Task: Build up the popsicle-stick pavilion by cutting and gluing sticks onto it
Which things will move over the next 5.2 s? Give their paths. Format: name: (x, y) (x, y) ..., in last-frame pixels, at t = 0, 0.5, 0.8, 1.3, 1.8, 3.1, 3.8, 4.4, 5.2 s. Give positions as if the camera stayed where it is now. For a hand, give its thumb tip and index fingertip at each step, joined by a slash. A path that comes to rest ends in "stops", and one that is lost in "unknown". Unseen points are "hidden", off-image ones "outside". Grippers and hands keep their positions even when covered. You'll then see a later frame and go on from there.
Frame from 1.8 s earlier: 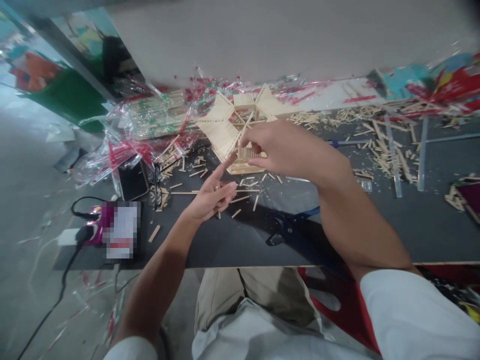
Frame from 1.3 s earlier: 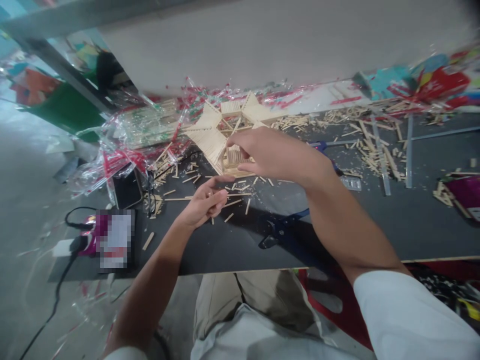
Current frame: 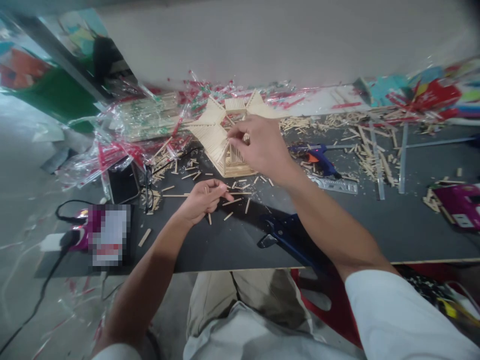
left hand: (232, 186)/(224, 192) (234, 185)/(224, 191) (233, 186)/(224, 192) (233, 184)/(225, 191) (234, 184)/(225, 190) (231, 184)/(222, 193) (229, 184)/(228, 196) (229, 192)/(217, 196) (214, 177)/(214, 169)
right hand: (234, 140)/(226, 143) (232, 140)/(226, 144) (234, 141)/(225, 144) (236, 142)/(228, 144) (233, 143)/(229, 145) (296, 111)/(287, 118) (293, 137)/(284, 134) (304, 149)/(301, 159) (262, 152)/(254, 158)

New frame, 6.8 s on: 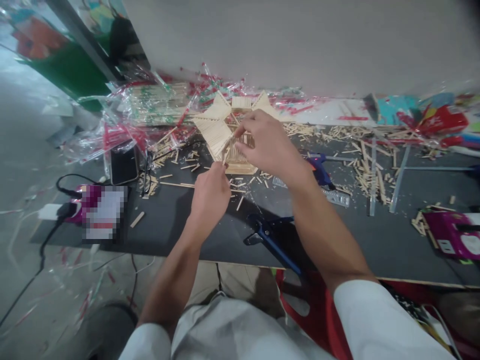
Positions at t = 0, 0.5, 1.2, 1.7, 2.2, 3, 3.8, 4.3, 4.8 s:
blue pipe cutter: (269, 230) (269, 230) (269, 230) (269, 230) (269, 230) (269, 234) (283, 225) (266, 223) (264, 223)
thin wooden stick: (227, 154) (227, 152) (225, 153) (226, 151) (227, 150) (231, 185) (246, 201) stops
left hand: (221, 169)/(228, 173) (225, 162)/(229, 175) (225, 163)/(230, 173) (231, 164)/(232, 168) (230, 161)/(232, 170) (228, 193)/(222, 170) (242, 207)/(236, 178) (242, 211)/(240, 179) (241, 212)/(237, 178)
right hand: (237, 144)/(234, 141) (234, 142)/(231, 144) (232, 142)/(230, 144) (232, 141)/(231, 145) (239, 142)/(231, 146) (274, 247)/(270, 212) (290, 236)/(283, 237) (271, 232)/(264, 231) (269, 232)/(261, 226)

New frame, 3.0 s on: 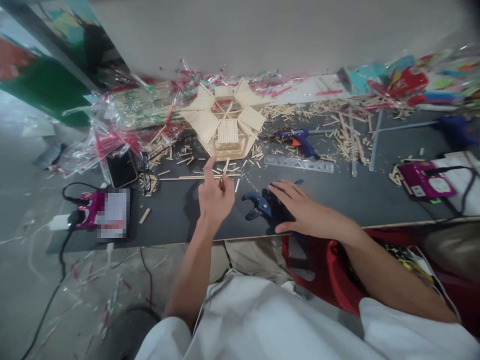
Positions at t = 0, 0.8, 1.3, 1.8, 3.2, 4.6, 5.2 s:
blue pipe cutter: (267, 207) (277, 195) (262, 196) (261, 196) (253, 201) (285, 186) (276, 191)
thin wooden stick: (226, 169) (242, 181) (245, 181) (244, 181) (242, 192) hidden hidden
left hand: (224, 176)/(216, 157) (239, 188)/(230, 163) (240, 190)/(233, 163) (239, 192)/(231, 163) (238, 201)/(219, 181) (244, 193)/(243, 176) (240, 183)/(240, 173)
right hand: (274, 219)/(266, 189) (285, 203)/(280, 207) (268, 203)/(262, 206) (266, 203)/(259, 202) (257, 203)/(273, 221) (285, 193)/(301, 180) (275, 197)/(289, 180)

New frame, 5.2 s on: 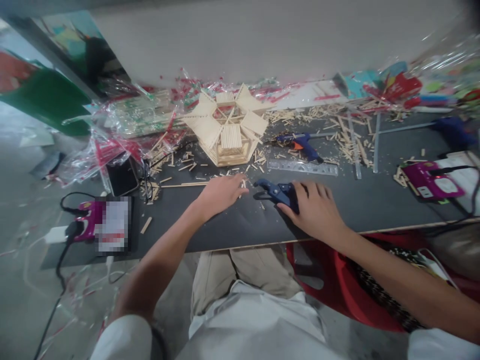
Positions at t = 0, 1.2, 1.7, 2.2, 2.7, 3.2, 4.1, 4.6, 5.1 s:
blue pipe cutter: (281, 196) (272, 190) stops
blue hot glue gun with orange trigger: (301, 143) hidden (248, 96) (244, 103) (245, 100) (247, 97) (250, 91) (284, 74) (313, 132)
short cut wooden stick piece: (244, 184) (225, 173) (226, 173) (226, 173) (227, 173) (227, 173) (229, 175) (226, 176) (224, 173)
left hand: (245, 189)/(243, 178) (224, 177)/(229, 169) (226, 175)/(231, 171) (226, 175)/(231, 171) (227, 175)/(232, 172) (227, 175)/(233, 172) (229, 180)/(233, 178) (229, 180)/(226, 186) (227, 175)/(224, 181)

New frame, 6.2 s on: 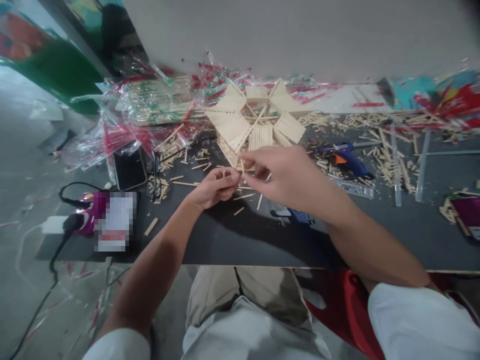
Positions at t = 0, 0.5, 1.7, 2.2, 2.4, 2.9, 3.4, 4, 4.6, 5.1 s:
short cut wooden stick piece: (242, 167) (248, 143) (248, 145) (248, 147) (248, 148) (248, 146) (248, 147) (246, 150) (247, 144) (247, 144)
left hand: (241, 177)/(235, 185) (242, 177)/(241, 184) (237, 176)/(245, 154) stops
right hand: (247, 172)/(236, 170) (249, 150)/(241, 140) (250, 151)/(244, 140) (251, 157)/(241, 147) (251, 158)/(241, 148) (251, 153)/(242, 146) (252, 154)/(244, 151) (252, 157)/(243, 153) (250, 155)/(245, 144) (250, 153)/(245, 143)

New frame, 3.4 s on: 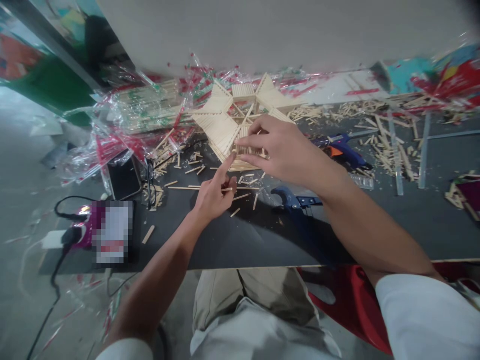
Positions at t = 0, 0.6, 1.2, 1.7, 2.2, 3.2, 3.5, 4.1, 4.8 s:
left hand: (233, 180)/(233, 153) (233, 181)/(233, 154) (235, 183)/(234, 154) (236, 184)/(234, 154) (235, 184)/(233, 157) (229, 175)/(234, 182) (230, 170)/(236, 172) (230, 160)/(238, 167) (236, 153)/(242, 169)
right hand: (241, 155)/(234, 153) (241, 159)/(233, 155) (239, 157)/(234, 146) (240, 155)/(234, 145) (241, 154)/(235, 145) (320, 103)/(347, 103) (267, 139)/(281, 139) (233, 132)/(233, 136) (233, 135)/(234, 140)

